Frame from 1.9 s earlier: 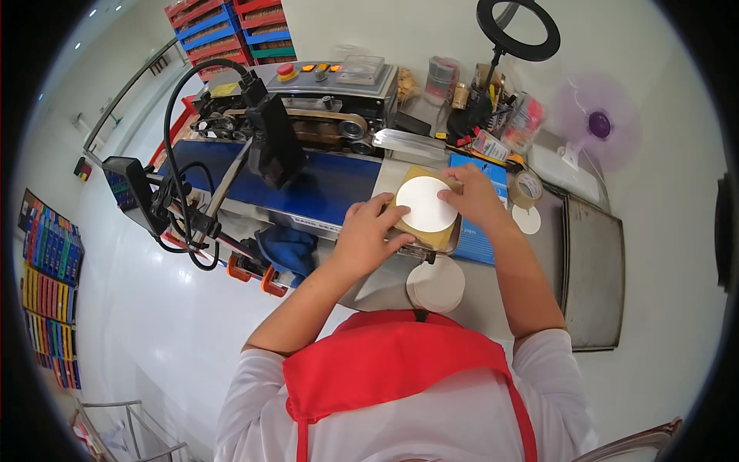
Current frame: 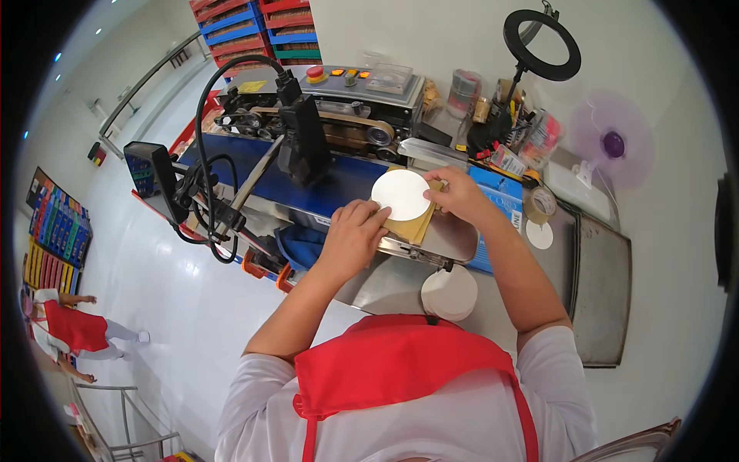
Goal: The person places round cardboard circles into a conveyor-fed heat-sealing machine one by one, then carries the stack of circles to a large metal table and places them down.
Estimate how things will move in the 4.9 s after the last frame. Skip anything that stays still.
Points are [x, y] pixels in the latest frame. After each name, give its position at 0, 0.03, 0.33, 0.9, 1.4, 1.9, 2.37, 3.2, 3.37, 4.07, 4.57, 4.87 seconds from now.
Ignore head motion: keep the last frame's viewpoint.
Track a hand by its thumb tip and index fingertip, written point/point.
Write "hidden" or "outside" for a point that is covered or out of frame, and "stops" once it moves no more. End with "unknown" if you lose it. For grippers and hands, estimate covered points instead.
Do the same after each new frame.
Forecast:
folded yellow pad: [409, 208] [408, 207] [390, 201] [366, 193] [349, 193] [334, 193] [319, 185] hidden hidden [442, 146] [434, 214] [436, 212]
white cardboard circle: [401, 194] [400, 193] [381, 189] [351, 182] [328, 176] [308, 175] [278, 165] hidden hidden [413, 103] [542, 208] [543, 233]
left hand: [381, 233]/[389, 211] [380, 233]/[387, 211] [369, 226]/[372, 204] [357, 232]/[351, 203] [341, 227]/[329, 196] [326, 217]/[311, 192] [314, 204]/[300, 183] [323, 202]/[316, 188] [322, 207]/[315, 191] [331, 260]/[320, 243] [413, 257]/[422, 234] [409, 259]/[420, 233]
right hand: [426, 195]/[426, 182] [425, 194]/[425, 181] [409, 187]/[409, 174] [384, 179]/[385, 168] [365, 174]/[368, 162] [350, 169]/[350, 158] [358, 121]/[351, 115] [287, 134]/[277, 136] [284, 138]/[275, 138] [439, 100]/[434, 85] [554, 211]/[552, 208] [550, 239]/[554, 238]

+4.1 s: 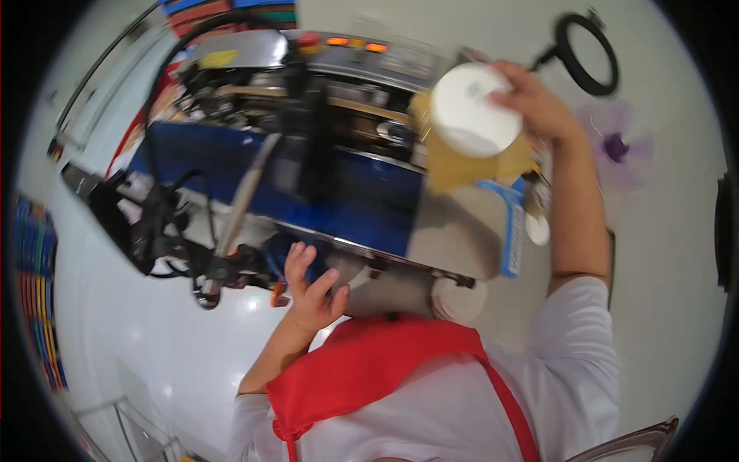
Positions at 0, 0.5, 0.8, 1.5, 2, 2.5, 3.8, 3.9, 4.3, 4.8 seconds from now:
folded yellow pad: [471, 148] [458, 226] [461, 225] [459, 224] [459, 224] [459, 224] [424, 217] [419, 216] [399, 207] [375, 202]
white cardboard circle: [476, 110] [547, 212] [534, 225] [544, 232] stops
white cardboard circle: [461, 297] [461, 297] [461, 297] [459, 293] [463, 291] [507, 219] [434, 211] [428, 210] [406, 202] [376, 192]
left hand: [345, 285]/[334, 272] [434, 274]/[448, 252] [430, 276]/[447, 251] [408, 287]/[423, 276] [401, 302]/[416, 292] [437, 277]/[455, 260] [413, 264]/[421, 240] [409, 263]/[418, 239] [394, 259]/[394, 231] [375, 249]/[365, 220]
right hand: [486, 99]/[475, 77] [560, 214]/[557, 208] [544, 230]/[547, 229] [464, 291]/[470, 264] [476, 278]/[477, 268] [519, 200]/[510, 185] [435, 188]/[444, 181] [431, 186]/[440, 179] [413, 177]/[424, 173] [403, 168]/[398, 162]

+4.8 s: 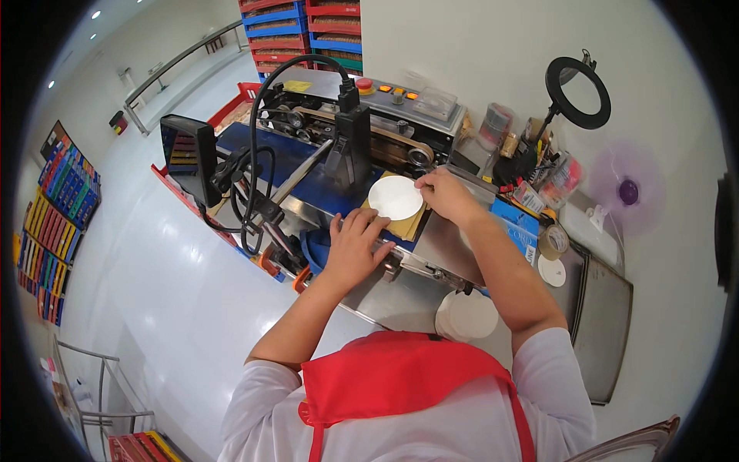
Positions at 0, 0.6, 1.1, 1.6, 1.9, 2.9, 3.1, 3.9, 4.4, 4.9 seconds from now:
folded yellow pad: [396, 211] [380, 205] [365, 201] [342, 196] [345, 197] [465, 242] [459, 237] stops
white cardboard circle: [395, 198] [372, 187] [350, 180] [323, 170] [321, 163] [464, 206] [482, 203] [553, 265] stops
white cardboard circle: [469, 314] [469, 314] [469, 314] [469, 314] [469, 314] [469, 314] [469, 314] [469, 314] [470, 311] [477, 228]
left hand: [389, 247]/[384, 220] [368, 234]/[362, 210] [352, 224]/[345, 203] [344, 212]/[333, 194] [343, 210]/[328, 193] [404, 279]/[412, 260] [435, 290]/[450, 269] [414, 296]/[428, 283] [412, 290]/[427, 278] [439, 271]/[452, 251]
right hand: [422, 189]/[419, 186] [400, 183]/[398, 178] [390, 173]/[383, 172] [383, 91]/[376, 91] [323, 127]/[323, 132] [478, 203]/[477, 188] [494, 212]/[497, 202] [544, 273]/[552, 268] [485, 313]/[490, 304] [488, 223]/[484, 207]

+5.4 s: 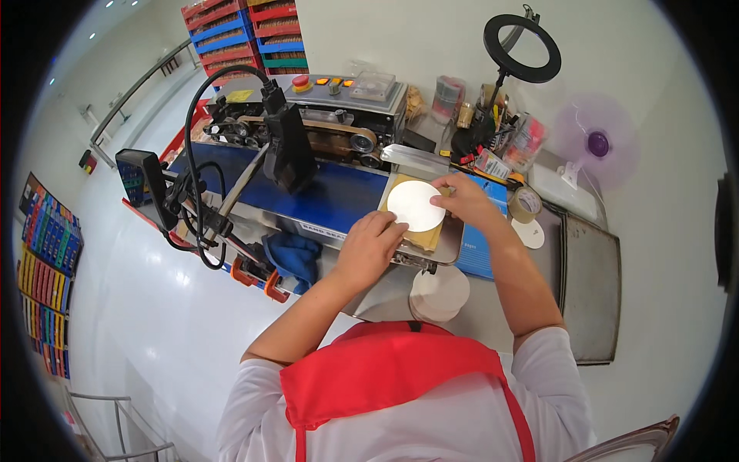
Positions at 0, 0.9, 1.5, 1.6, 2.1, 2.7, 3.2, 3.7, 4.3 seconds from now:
folded yellow pad: [416, 216] [368, 202] [342, 198] [338, 197] [325, 195] [302, 196] [296, 187] [277, 181] [427, 212]
white cardboard circle: [416, 206] [363, 192] [336, 184] [331, 183] [314, 179] [276, 178] [259, 166] [241, 158] [412, 177]
left hand: [399, 240]/[404, 226] [350, 226]/[354, 212] [329, 226]/[327, 206] [326, 226]/[323, 205] [312, 221]/[304, 201] [297, 213]/[284, 195] [289, 208]/[276, 192] [271, 205]/[252, 191] [368, 256]/[368, 236]
right hand: [431, 202]/[434, 190] [380, 186]/[382, 173] [356, 178]/[359, 169] [354, 175]/[356, 169] [341, 162]/[335, 162] [336, 113]/[325, 112] [268, 145]/[267, 146] [267, 146]/[257, 144] [436, 184]/[424, 166]

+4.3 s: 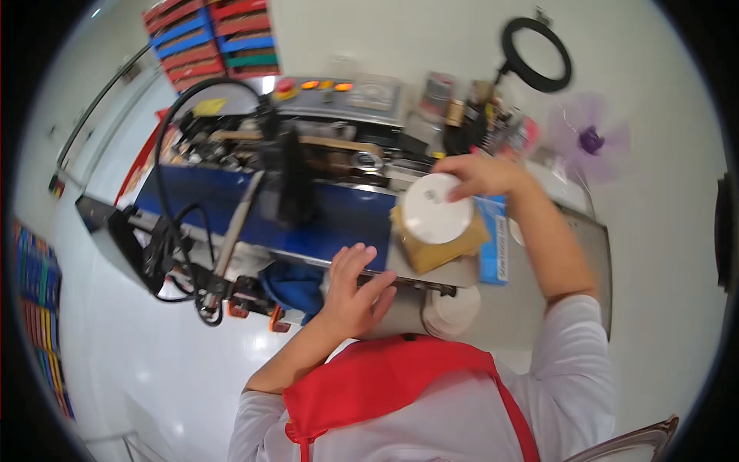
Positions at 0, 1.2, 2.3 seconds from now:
white cardboard circle: [436, 208] [547, 239] [547, 239]
white cardboard circle: [453, 307] [454, 303] [467, 226]
left hand: [386, 289]/[390, 274] [401, 296]/[410, 280] [413, 280]/[421, 258]
right hand: [450, 204]/[432, 182] [464, 287]/[466, 266] [480, 210]/[475, 200]

